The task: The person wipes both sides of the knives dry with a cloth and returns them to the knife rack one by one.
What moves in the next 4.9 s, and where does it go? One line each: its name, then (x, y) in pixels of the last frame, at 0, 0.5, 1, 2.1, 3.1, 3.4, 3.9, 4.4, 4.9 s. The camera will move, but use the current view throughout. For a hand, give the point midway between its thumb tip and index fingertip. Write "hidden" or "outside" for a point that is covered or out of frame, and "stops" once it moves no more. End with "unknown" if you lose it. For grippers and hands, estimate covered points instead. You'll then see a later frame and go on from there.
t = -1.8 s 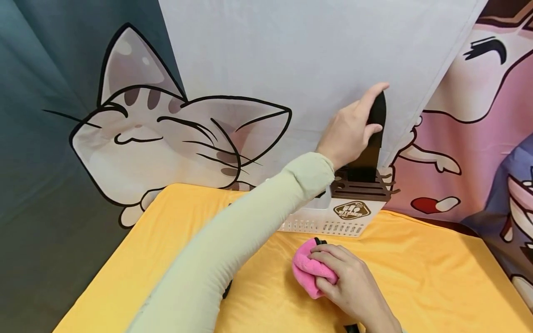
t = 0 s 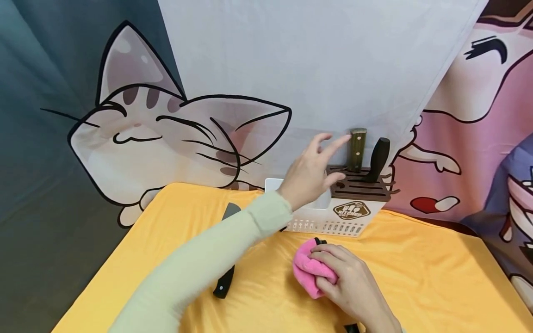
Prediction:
broad steel knife with riveted black handle: (227, 275) (227, 275) (227, 275) (229, 239) (230, 221) (244, 218) (272, 230) (289, 243) (298, 244)
pink cloth: (311, 268) (313, 268) (313, 266) (314, 266) (317, 264) (324, 260) (335, 249) (337, 249) (316, 260)
left hand: (349, 156) (264, 195) (231, 243) (226, 264) (227, 254) (238, 254) (258, 271) (269, 284) (278, 294)
right hand: (314, 269) (315, 268) (314, 268) (315, 269) (320, 266) (327, 260) (343, 249) (342, 250) (321, 264)

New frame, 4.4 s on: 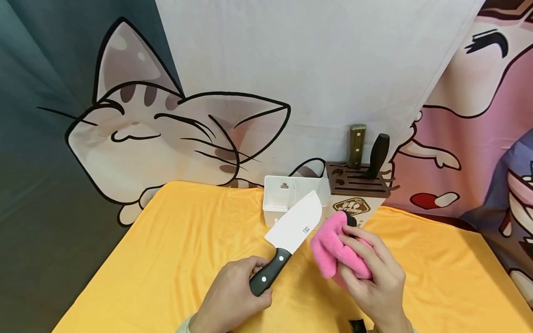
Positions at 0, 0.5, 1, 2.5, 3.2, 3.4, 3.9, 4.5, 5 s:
broad steel knife with riveted black handle: (288, 240) (298, 242) (318, 243) (316, 259) (313, 255) (307, 250) (302, 241) (301, 242) (298, 256)
pink cloth: (336, 246) (316, 257) (303, 267) (343, 249) (352, 249) (346, 248) (330, 251) (323, 255) (315, 259)
left hand: (269, 281) (279, 292) (282, 297) (292, 301) (291, 292) (287, 287) (283, 281) (285, 285) (286, 291)
right hand: (342, 248) (320, 261) (303, 268) (347, 238) (354, 240) (349, 243) (333, 253) (321, 260) (314, 261)

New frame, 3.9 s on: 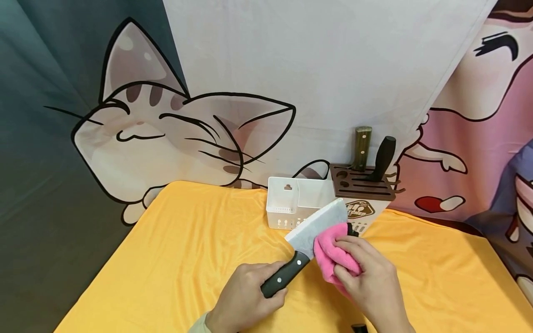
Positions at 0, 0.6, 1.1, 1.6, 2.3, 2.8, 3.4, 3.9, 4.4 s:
broad steel knife with riveted black handle: (306, 243) (305, 244) (302, 259) (301, 273) (317, 262) (316, 261) (306, 245) (302, 239) (300, 242)
pink cloth: (334, 253) (327, 258) (320, 262) (319, 257) (343, 253) (358, 252) (367, 249) (363, 245) (354, 243)
left hand: (287, 283) (289, 287) (290, 293) (285, 299) (285, 302) (284, 296) (278, 278) (277, 272) (276, 271)
right hand: (337, 256) (326, 263) (318, 263) (320, 253) (347, 242) (366, 239) (377, 237) (373, 237) (362, 241)

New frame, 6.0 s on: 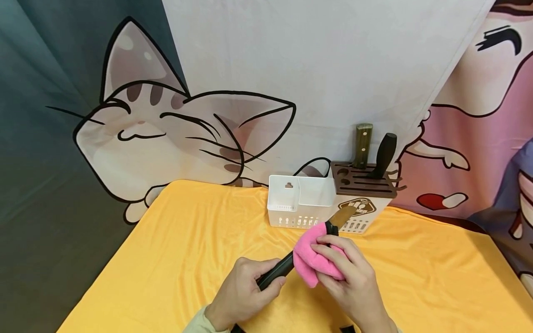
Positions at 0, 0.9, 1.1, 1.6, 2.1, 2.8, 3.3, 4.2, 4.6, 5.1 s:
broad steel knife with riveted black handle: (291, 258) (312, 258) (314, 257) (316, 258) (314, 250) (307, 241) (306, 240) (303, 255) (315, 258) (321, 259)
pink cloth: (316, 254) (341, 243) (346, 243) (357, 244) (354, 244) (335, 247) (326, 253) (327, 250) (341, 244) (356, 244)
left hand: (284, 283) (286, 291) (287, 289) (291, 288) (287, 284) (284, 273) (286, 273) (291, 284) (295, 290) (295, 294)
right hand: (313, 258) (343, 240) (350, 237) (368, 232) (360, 234) (335, 248) (328, 255) (327, 254) (346, 242) (365, 230)

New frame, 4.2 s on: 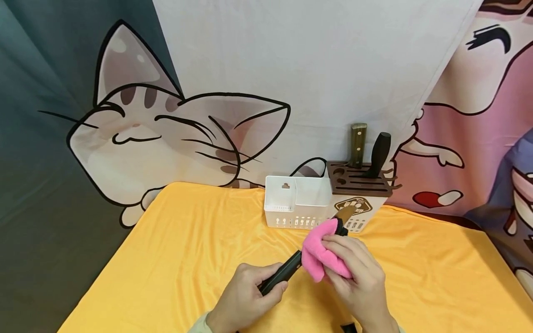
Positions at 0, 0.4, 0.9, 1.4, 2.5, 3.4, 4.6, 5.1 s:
broad steel knife with riveted black handle: (299, 255) (311, 258) (317, 259) (318, 259) (303, 241) (295, 233) (309, 175) (317, 172)
pink cloth: (322, 251) (337, 244) (352, 244) (363, 244) (330, 250) (323, 258) stops
left hand: (288, 285) (292, 291) (292, 295) (292, 295) (283, 274) (272, 261) (270, 177) (284, 169)
right hand: (323, 254) (341, 241) (360, 230) (373, 229) (331, 249) (326, 259) stops

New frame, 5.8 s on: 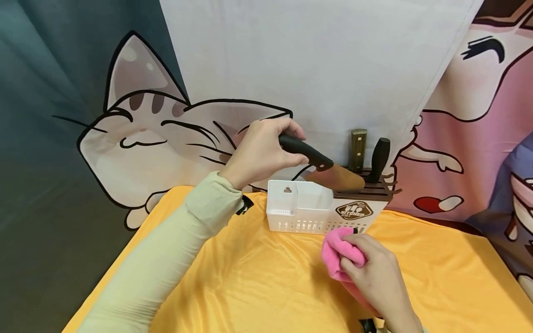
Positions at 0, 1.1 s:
broad steel knife with riveted black handle: (327, 168) (349, 165)
pink cloth: (341, 255) (410, 246)
left hand: (306, 151) (350, 129)
right hand: (344, 251) (413, 243)

